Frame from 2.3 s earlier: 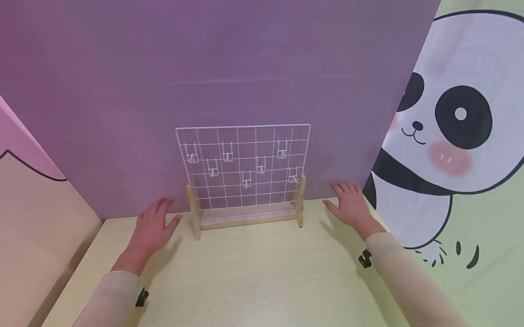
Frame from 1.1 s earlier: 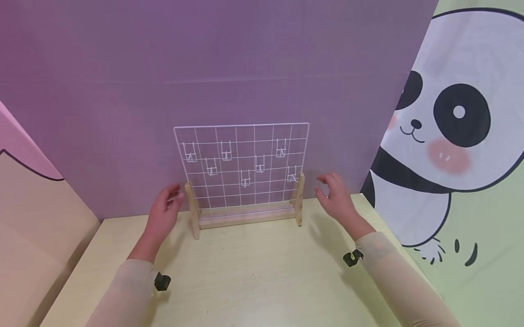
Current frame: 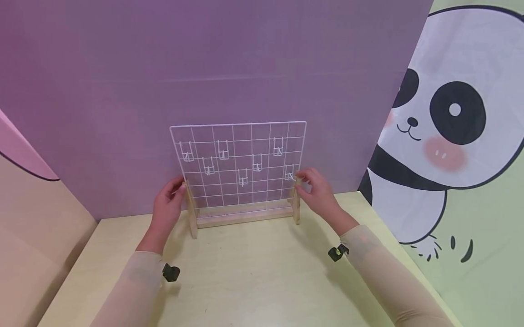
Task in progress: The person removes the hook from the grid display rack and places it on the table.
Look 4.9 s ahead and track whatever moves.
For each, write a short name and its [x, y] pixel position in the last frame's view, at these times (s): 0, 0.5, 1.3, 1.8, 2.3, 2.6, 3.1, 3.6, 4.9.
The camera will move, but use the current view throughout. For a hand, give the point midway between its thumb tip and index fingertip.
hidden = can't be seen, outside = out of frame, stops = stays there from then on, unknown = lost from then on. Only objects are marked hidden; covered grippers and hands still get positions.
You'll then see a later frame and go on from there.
white metal hook: [289, 174] [289, 174] [288, 175] [289, 171] [285, 178] [278, 181] [266, 192] [254, 199] [228, 219]
right hand: [289, 181] [285, 181] [283, 178] [284, 174] [282, 180] [276, 183] [264, 192] [254, 199] [228, 216]

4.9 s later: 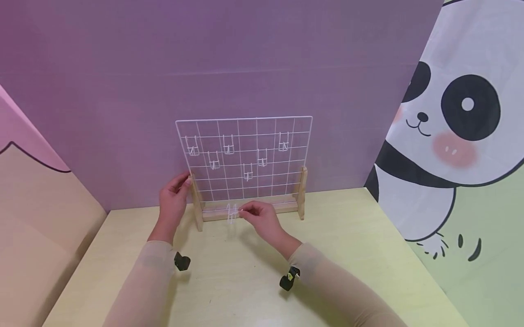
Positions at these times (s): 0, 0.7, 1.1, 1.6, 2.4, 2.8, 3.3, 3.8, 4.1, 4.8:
white metal hook: [232, 213] [222, 219] [216, 222] [212, 227] stops
right hand: [233, 211] [226, 217] [220, 220] [214, 223] [214, 226] [215, 227] [217, 227] [218, 225] [221, 221] [235, 211]

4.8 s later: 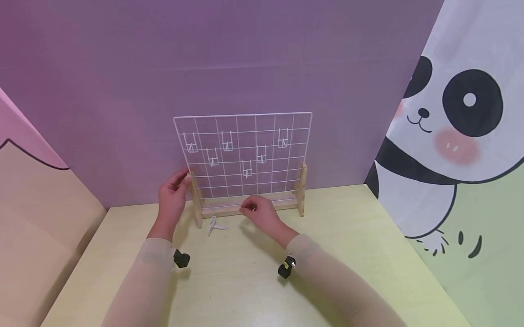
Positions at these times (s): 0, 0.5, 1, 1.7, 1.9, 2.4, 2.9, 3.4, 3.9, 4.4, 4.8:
right hand: [235, 208] [246, 204] [259, 193] [273, 171] [275, 163] [276, 150] [276, 147] [278, 143] [281, 135] [283, 139] [281, 146]

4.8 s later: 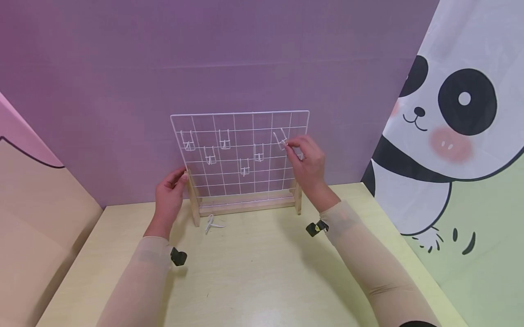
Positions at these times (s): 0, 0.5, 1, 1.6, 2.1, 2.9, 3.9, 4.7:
white metal hook: [282, 141] [279, 151] [278, 165] [267, 181] [257, 189] [242, 202] [231, 213] [227, 218]
right hand: [278, 145] [275, 155] [275, 168] [264, 184] [254, 192] [239, 205] [229, 212] [226, 215]

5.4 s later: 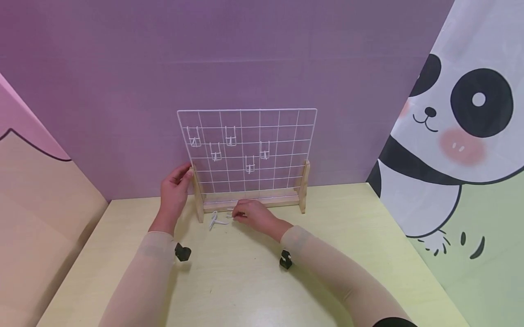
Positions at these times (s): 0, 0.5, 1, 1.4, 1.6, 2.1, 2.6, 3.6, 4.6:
right hand: [228, 217] [225, 220] [225, 221] [225, 222] [225, 222] [226, 219] [238, 204] [256, 172] [257, 160]

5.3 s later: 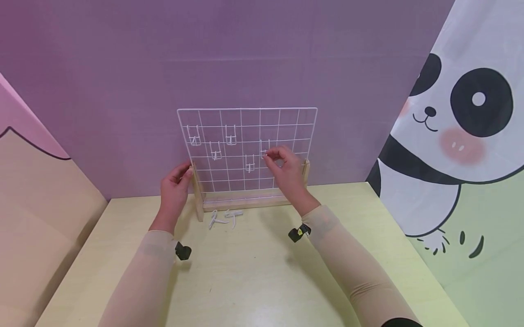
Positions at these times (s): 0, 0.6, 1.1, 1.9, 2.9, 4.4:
white metal hook: [265, 152] [266, 146] [268, 143] [269, 150] [266, 167] [259, 187]
right hand: [257, 157] [260, 152] [262, 149] [264, 155] [262, 173] [257, 192]

